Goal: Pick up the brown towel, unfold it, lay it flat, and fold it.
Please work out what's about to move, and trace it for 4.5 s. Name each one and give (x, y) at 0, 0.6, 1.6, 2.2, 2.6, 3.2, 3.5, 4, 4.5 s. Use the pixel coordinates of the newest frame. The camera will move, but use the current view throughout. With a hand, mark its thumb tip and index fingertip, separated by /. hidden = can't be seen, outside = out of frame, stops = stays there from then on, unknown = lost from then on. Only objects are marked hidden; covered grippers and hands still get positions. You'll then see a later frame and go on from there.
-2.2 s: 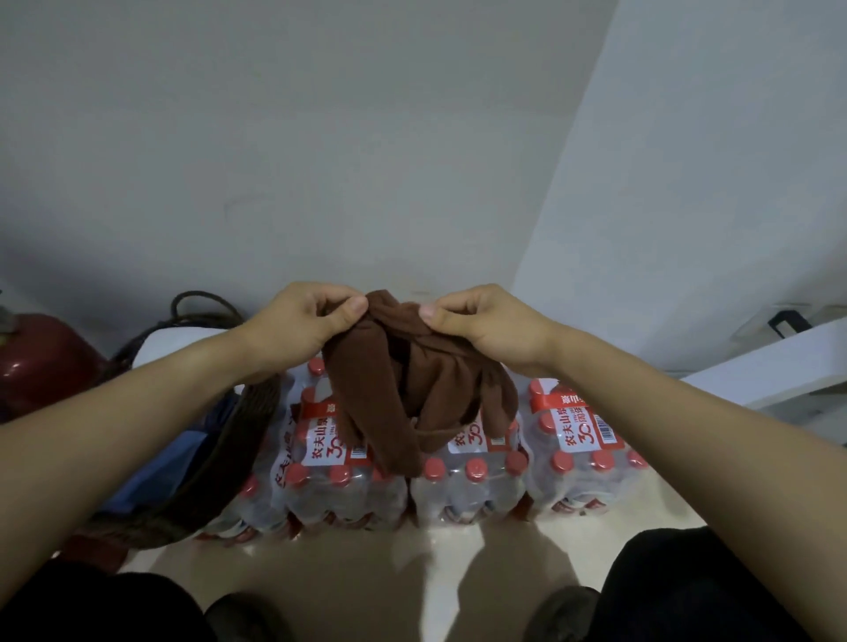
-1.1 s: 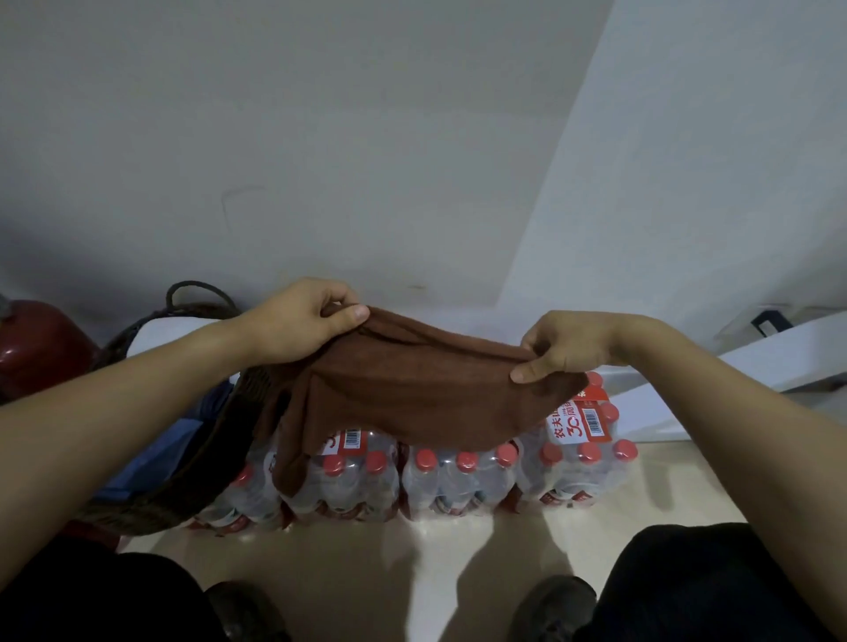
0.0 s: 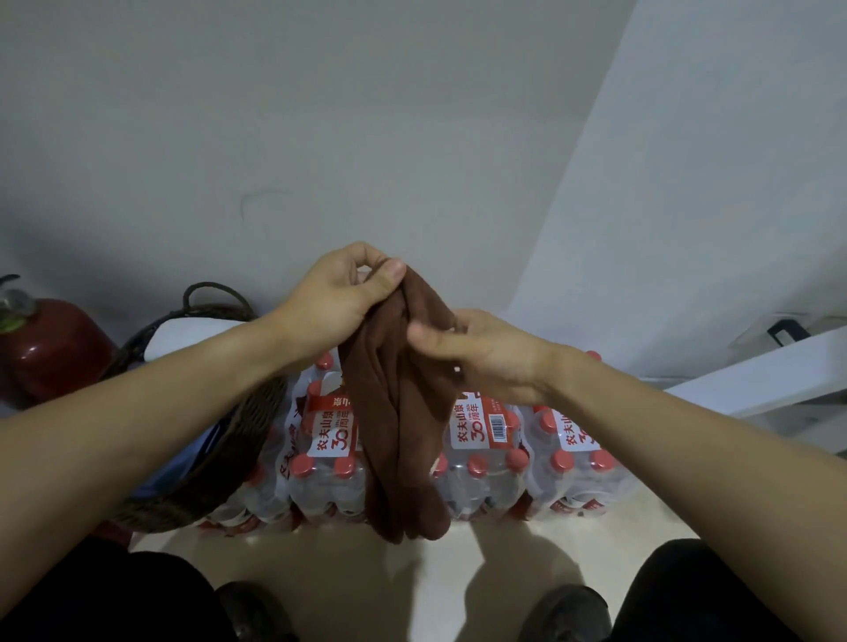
brown towel: (400, 397) (419, 451) (404, 441) (408, 442) (408, 442) (407, 446) (408, 453) (413, 443) (414, 427)
left hand: (401, 263)/(400, 278) (348, 399)/(356, 398) (338, 343)/(324, 350) (334, 394)/(318, 398) (327, 520)/(322, 535) (328, 498)/(321, 514) (320, 499)/(311, 513) (334, 406)/(319, 405) (349, 506)/(316, 502)
right hand: (405, 339)/(391, 348) (491, 401)/(499, 417) (479, 337)/(484, 350) (503, 360)/(515, 369) (485, 511)/(491, 522) (487, 498)/(493, 523) (495, 499)/(504, 516) (501, 410)/(515, 419) (437, 475)/(435, 469)

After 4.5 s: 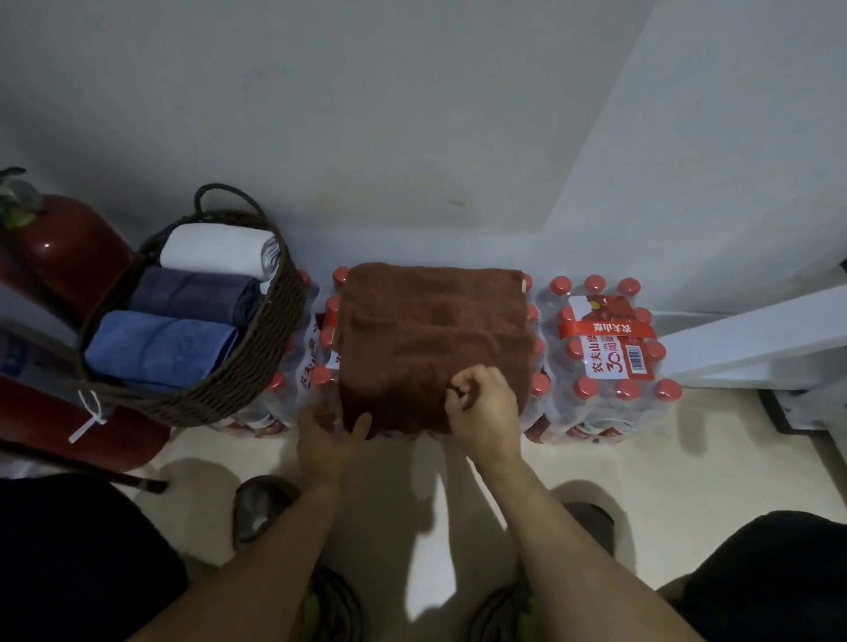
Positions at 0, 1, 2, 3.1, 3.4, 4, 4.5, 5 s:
brown towel: (434, 347) (433, 340) (420, 334) (438, 343) (434, 345) (433, 349) (442, 339) (457, 359)
left hand: (367, 417)/(335, 411) (375, 362)/(357, 363) (361, 272)/(363, 303) (333, 251)/(332, 262) (342, 246)/(344, 252) (360, 267)/(356, 264) (332, 272)/(331, 266) (350, 276)/(363, 281)
right hand: (455, 393)/(454, 387) (369, 375)/(382, 367) (389, 398)/(395, 401) (553, 281)/(548, 294) (527, 263)/(528, 267) (515, 278)/(519, 274) (565, 268)/(567, 276) (589, 288)/(579, 300)

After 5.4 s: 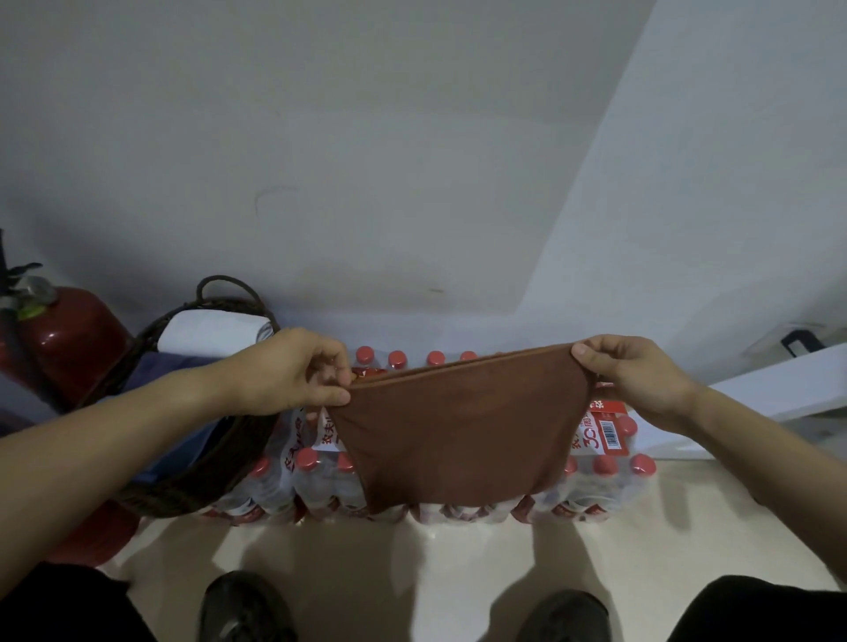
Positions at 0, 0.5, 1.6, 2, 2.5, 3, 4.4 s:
brown towel: (463, 432) (448, 433) (422, 425) (420, 419) (421, 424) (419, 440) (423, 427)
left hand: (353, 397)/(349, 387) (347, 378)/(346, 372) (349, 340)/(336, 348) (334, 384)/(325, 391) (344, 488)/(339, 500) (336, 499)/(336, 497) (321, 407)/(333, 422)
right hand: (572, 351)/(566, 364) (571, 371)/(567, 378) (498, 348)/(496, 352) (519, 376)/(522, 392) (494, 495)/(496, 498) (514, 515)/(513, 518) (531, 455)/(541, 467)

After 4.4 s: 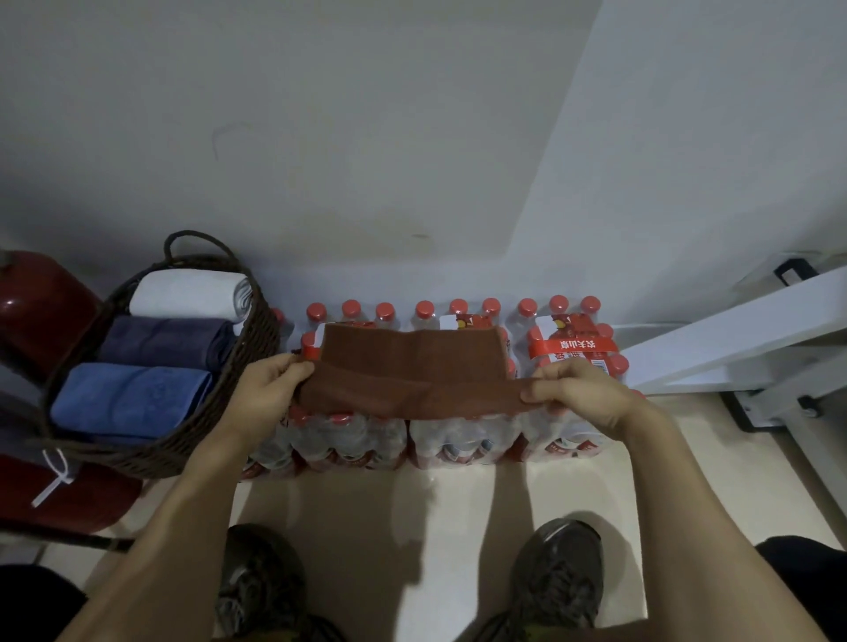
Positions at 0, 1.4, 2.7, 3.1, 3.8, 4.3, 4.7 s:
brown towel: (413, 375) (415, 372) (449, 375) (394, 387) (394, 379) (442, 389) (478, 393)
left hand: (307, 360)/(321, 375) (338, 356)/(322, 340) (414, 390)/(403, 355) (354, 383)/(349, 379) (382, 391)/(367, 377) (437, 364)/(448, 338) (432, 352)/(415, 325)
right hand: (523, 395)/(532, 406) (491, 360)/(509, 365) (533, 321)/(538, 329) (387, 335)/(397, 338) (392, 393)/(367, 369) (474, 385)/(476, 366) (511, 347)/(517, 350)

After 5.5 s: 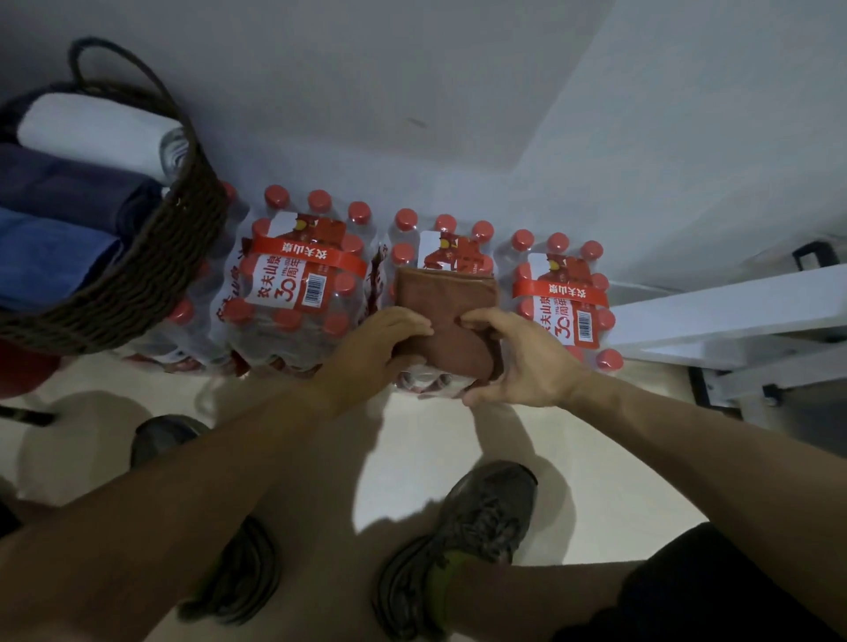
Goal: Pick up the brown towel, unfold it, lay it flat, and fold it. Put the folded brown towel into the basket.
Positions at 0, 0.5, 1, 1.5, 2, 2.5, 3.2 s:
brown towel: (447, 322) (453, 308) (455, 311) (450, 315) (406, 283) (131, 114) (99, 99)
left hand: (422, 357)/(427, 327) (435, 327)/(427, 304) (425, 293)/(409, 287) (422, 302)/(410, 290) (429, 285)/(417, 267) (80, 43)/(84, 71) (70, 86)/(75, 54)
right hand: (462, 399)/(463, 322) (478, 322)/(476, 313) (482, 308)/(483, 307) (474, 301)/(495, 302) (394, 332)/(391, 285) (185, 107)/(193, 131) (107, 108)/(130, 85)

